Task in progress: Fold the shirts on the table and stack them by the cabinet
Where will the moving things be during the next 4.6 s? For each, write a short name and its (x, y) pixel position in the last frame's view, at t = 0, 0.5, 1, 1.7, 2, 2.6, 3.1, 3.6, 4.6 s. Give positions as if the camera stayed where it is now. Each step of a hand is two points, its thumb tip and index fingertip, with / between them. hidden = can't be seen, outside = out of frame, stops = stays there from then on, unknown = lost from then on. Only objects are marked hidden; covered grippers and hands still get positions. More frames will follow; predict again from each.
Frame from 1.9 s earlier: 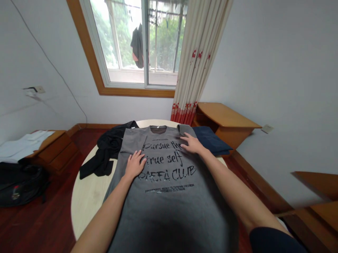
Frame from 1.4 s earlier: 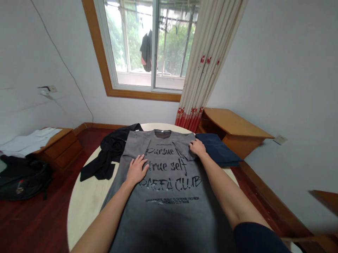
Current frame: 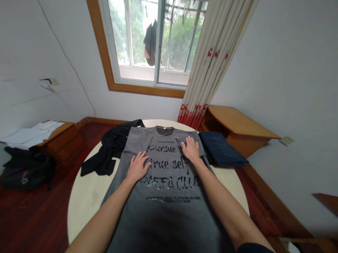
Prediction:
gray printed T-shirt: (167, 183) (166, 190) (164, 194) (164, 192) (168, 202) (175, 204) (174, 198) (171, 184) (171, 180)
left hand: (149, 162)/(149, 157) (140, 176)/(139, 166) (144, 198)/(144, 182) (110, 209)/(106, 206) (128, 213)/(131, 195) outside/(166, 230) outside (147, 165)/(148, 170) (149, 169)/(149, 174)
right hand: (182, 143)/(185, 138) (201, 174)/(205, 167) (185, 191)/(186, 178) (207, 193)/(209, 182) (207, 193)/(209, 182) (196, 194)/(195, 183) (155, 179)/(152, 172) (138, 143)/(137, 140) (150, 135)/(153, 130)

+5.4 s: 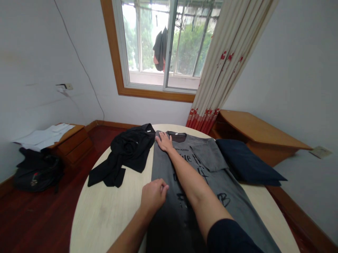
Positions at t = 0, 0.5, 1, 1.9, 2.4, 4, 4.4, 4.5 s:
gray printed T-shirt: (182, 193) (197, 211) (200, 222) (194, 211) (188, 217) (179, 192) (180, 193) (180, 188)
left hand: (166, 186)/(166, 189) (153, 177)/(152, 180) (155, 179)/(154, 181) (186, 218)/(184, 195) (208, 247)/(216, 227) unknown
right hand: (156, 137)/(158, 133) (152, 217)/(152, 189) outside (251, 220)/(249, 208) (217, 228)/(206, 208) (184, 145)/(184, 140) (181, 148)/(183, 141) (180, 147)/(182, 141)

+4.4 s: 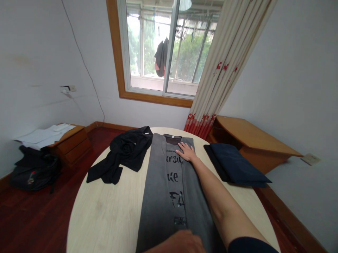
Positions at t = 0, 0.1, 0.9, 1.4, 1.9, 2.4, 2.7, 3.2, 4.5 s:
gray printed T-shirt: (173, 191) (173, 187) (176, 201) (178, 204) (178, 202) (181, 205) (180, 211) (178, 204) (176, 194)
left hand: outside (193, 233)/(191, 214) (175, 204)/(171, 188) outside outside outside/(198, 233) outside/(178, 231) (137, 245)/(151, 239) (146, 217)/(142, 202)
right hand: (176, 150)/(179, 143) (176, 149)/(178, 143) (186, 206)/(182, 187) (205, 185)/(204, 183) (202, 178)/(203, 178) (202, 241)/(193, 211) outside (223, 249)/(207, 232) (211, 229)/(219, 224)

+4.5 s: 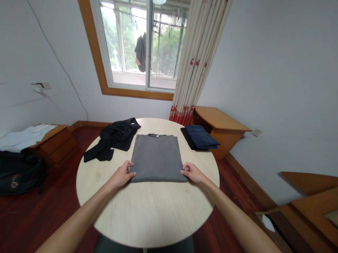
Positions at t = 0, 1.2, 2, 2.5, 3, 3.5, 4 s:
gray printed T-shirt: (157, 158) (159, 172) stops
left hand: (136, 175)/(133, 168) (140, 143)/(138, 141) (145, 141)/(141, 145) (140, 145)/(138, 141) (148, 152)/(145, 146) (154, 186)/(156, 173) (123, 192)/(136, 182)
right hand: (180, 173)/(185, 171) (178, 141)/(179, 141) (176, 145)/(176, 147) (178, 146)/(179, 143) (167, 152)/(170, 146) (164, 183)/(164, 169) (193, 192)/(183, 181)

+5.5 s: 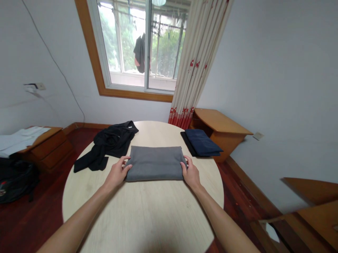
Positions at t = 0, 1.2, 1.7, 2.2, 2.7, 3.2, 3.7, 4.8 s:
gray printed T-shirt: (156, 164) (156, 166) (156, 166) (156, 167) (157, 167) (161, 185) (165, 190) (204, 145)
left hand: (132, 165)/(131, 160) (136, 153)/(132, 158) (132, 156)/(130, 156) (144, 160)/(142, 153) (150, 180)/(147, 162) (132, 163)/(132, 156) (156, 156)/(153, 155) (207, 154)/(203, 158)
right hand: (182, 163)/(183, 157) (177, 153)/(175, 149) (178, 154)/(178, 149) (165, 159)/(168, 152) (171, 159)/(174, 153) (172, 202)/(183, 201) (166, 158)/(166, 157) (195, 135)/(197, 134)

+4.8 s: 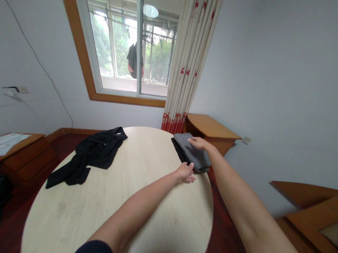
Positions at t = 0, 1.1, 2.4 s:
black polo shirt: (92, 154) (96, 157) (130, 200)
left hand: (196, 162)/(193, 165) (128, 164)/(128, 164) (117, 177)/(108, 171)
right hand: (184, 141)/(187, 140) (152, 168)/(151, 165) (161, 166)/(164, 160)

